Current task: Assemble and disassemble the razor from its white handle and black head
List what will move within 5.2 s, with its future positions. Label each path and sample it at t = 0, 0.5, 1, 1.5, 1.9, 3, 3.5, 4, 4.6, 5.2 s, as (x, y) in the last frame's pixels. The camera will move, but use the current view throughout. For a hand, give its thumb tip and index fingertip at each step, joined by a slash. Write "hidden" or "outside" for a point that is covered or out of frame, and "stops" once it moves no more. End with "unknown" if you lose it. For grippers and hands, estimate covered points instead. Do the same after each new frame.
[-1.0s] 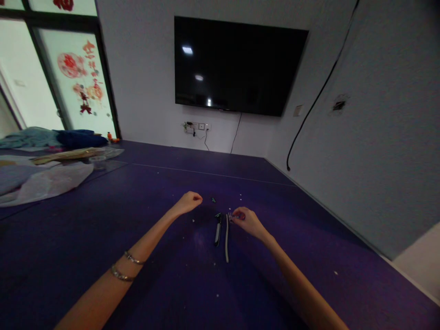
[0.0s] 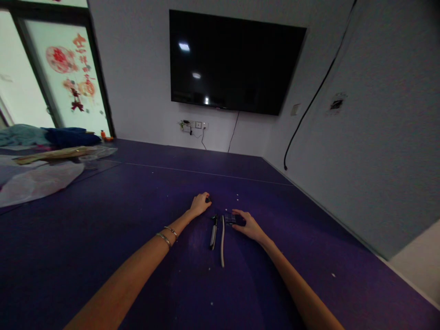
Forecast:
black and grey razor: (213, 233) (213, 233) (213, 233) (213, 233) (213, 233) (213, 233) (213, 233) (213, 233) (215, 231) (215, 224)
single black razor head: (208, 200) (221, 195) (226, 198) (231, 201) (234, 203) (232, 218) hidden hidden hidden hidden
left hand: (211, 203)/(211, 197) (219, 194)/(220, 192) (220, 199)/(224, 199) (224, 202)/(228, 202) (224, 202)/(225, 199) (218, 202)/(219, 199) (218, 203)/(219, 199) (218, 204)/(220, 200) (215, 237)/(208, 239) (217, 229)/(213, 232)
right hand: (234, 226)/(232, 211) (237, 219)/(235, 209) (238, 205)/(234, 200) (235, 206)/(231, 203) (238, 207)/(233, 204) (235, 219)/(229, 218) (236, 219)/(229, 220) (235, 220)/(228, 218) (246, 209)/(239, 207) (241, 209)/(236, 206)

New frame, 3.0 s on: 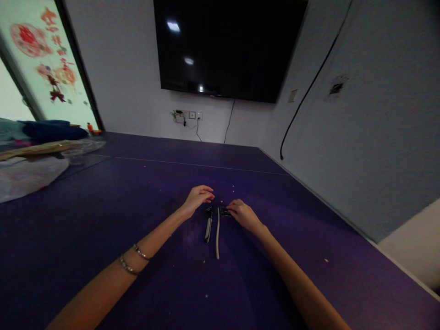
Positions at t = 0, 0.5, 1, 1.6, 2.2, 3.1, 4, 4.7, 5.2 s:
black and grey razor: (208, 225) (208, 225) (208, 225) (209, 224) (210, 217) (223, 201) hidden (281, 230) (281, 230)
white curved razor handle: (217, 233) (217, 233) (217, 233) (217, 233) (217, 233) (217, 233) (219, 232) (222, 229) (245, 244)
left hand: (213, 195)/(213, 192) (213, 195)/(214, 192) (213, 196)/(214, 192) (210, 229)/(203, 232) (212, 222)/(208, 224) (226, 210)/(219, 213) (222, 234)/(215, 236) (221, 226)/(216, 230) (238, 232)/(234, 231)
right hand: (230, 210)/(224, 210) (232, 211)/(225, 211) (230, 212)/(223, 210) (241, 200)/(234, 199) (237, 201)/(231, 197) (224, 201)/(225, 201) unknown

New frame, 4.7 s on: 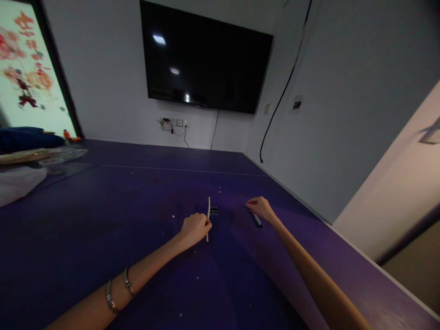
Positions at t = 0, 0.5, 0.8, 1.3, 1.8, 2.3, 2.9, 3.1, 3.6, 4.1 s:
white curved razor handle: (208, 219) (224, 220) (246, 214) (268, 219) (266, 219) (267, 227) stops
bunch of black razor heads: (214, 212) (214, 212) (214, 212) (214, 212) (214, 212) (213, 210) (227, 214) (236, 221) (246, 217) (274, 215)
left hand: (209, 222)/(205, 227) (223, 225)/(220, 225) (226, 222)/(220, 224) (212, 215)/(208, 217) (208, 214)/(206, 216) (212, 216)/(213, 205) (225, 221)/(226, 205) (234, 228)/(236, 209) (236, 228)/(235, 209) (196, 209)/(194, 204)
right hand: (247, 206)/(245, 206) (221, 211)/(222, 208) (242, 204)/(240, 203) (265, 212)/(264, 214) (261, 212)/(262, 214) (267, 209)/(265, 212) (249, 223)/(245, 207) (245, 233)/(239, 211) (250, 225)/(246, 211) (279, 220)/(273, 210)

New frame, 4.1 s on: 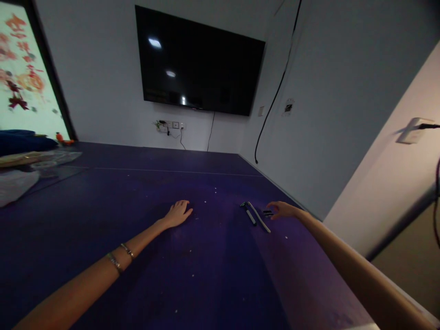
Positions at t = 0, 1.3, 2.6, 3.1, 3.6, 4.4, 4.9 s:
left hand: (192, 210)/(190, 205) (191, 212)/(189, 208) (163, 213)/(163, 206) (163, 216)/(164, 210) (162, 217)/(164, 211) (161, 216)/(163, 209) (170, 211)/(173, 208)
right hand: (273, 218)/(267, 209) (262, 211)/(257, 201) (228, 216)/(224, 212) (228, 216)/(224, 212) (228, 216)/(224, 212) (253, 218)/(251, 218) (251, 217)/(249, 216)

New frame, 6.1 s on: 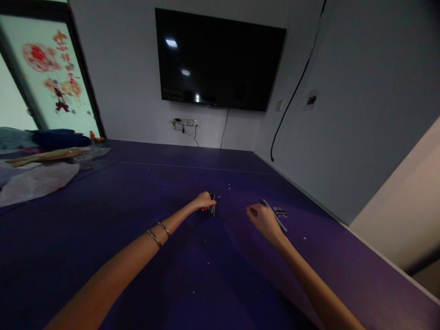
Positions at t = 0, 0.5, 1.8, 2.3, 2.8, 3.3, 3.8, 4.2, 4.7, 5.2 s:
black and grey razor: (213, 204) (205, 207) stops
white curved razor handle: (276, 216) (268, 206) (247, 213) (218, 209) stops
bunch of black razor heads: (280, 213) (280, 213) (280, 213) (280, 213) (280, 213) (281, 213) (281, 213) (281, 212) (262, 209) (228, 206)
left hand: (217, 203)/(212, 209) (207, 207)/(202, 210) (207, 207)/(203, 211) (208, 207)/(204, 210) (208, 207)/(204, 210) (202, 198)/(201, 207) (198, 197)/(196, 206) (198, 198)/(197, 206) (200, 198)/(198, 208) (200, 199)/(199, 208)
right hand: (248, 209)/(247, 213) (267, 211)/(266, 215) (246, 214)/(249, 221) (217, 210)/(220, 214) (216, 210)/(219, 213) (253, 209)/(249, 203) (289, 217)/(276, 206) (288, 217)/(276, 208) (267, 213)/(258, 204) (230, 211)/(225, 201)

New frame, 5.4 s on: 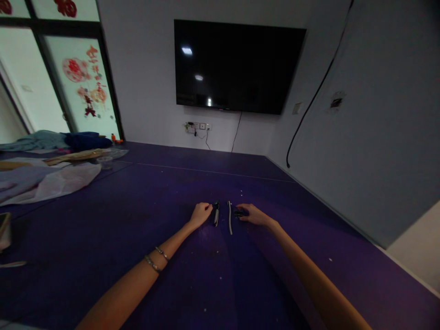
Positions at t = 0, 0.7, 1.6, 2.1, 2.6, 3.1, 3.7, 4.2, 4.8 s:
left hand: (211, 205)/(210, 215) (213, 206)/(209, 215) (212, 206)/(210, 215) (212, 205)/(210, 215) (207, 202)/(206, 209) (196, 204)/(192, 199) (196, 203)/(192, 199) (195, 203)/(192, 199) (221, 210)/(216, 209)
right hand: (241, 219)/(236, 207) (227, 219)/(230, 224) (231, 214)/(234, 216) (243, 219)/(240, 209) (250, 215)/(247, 207) (259, 218)/(258, 211) stops

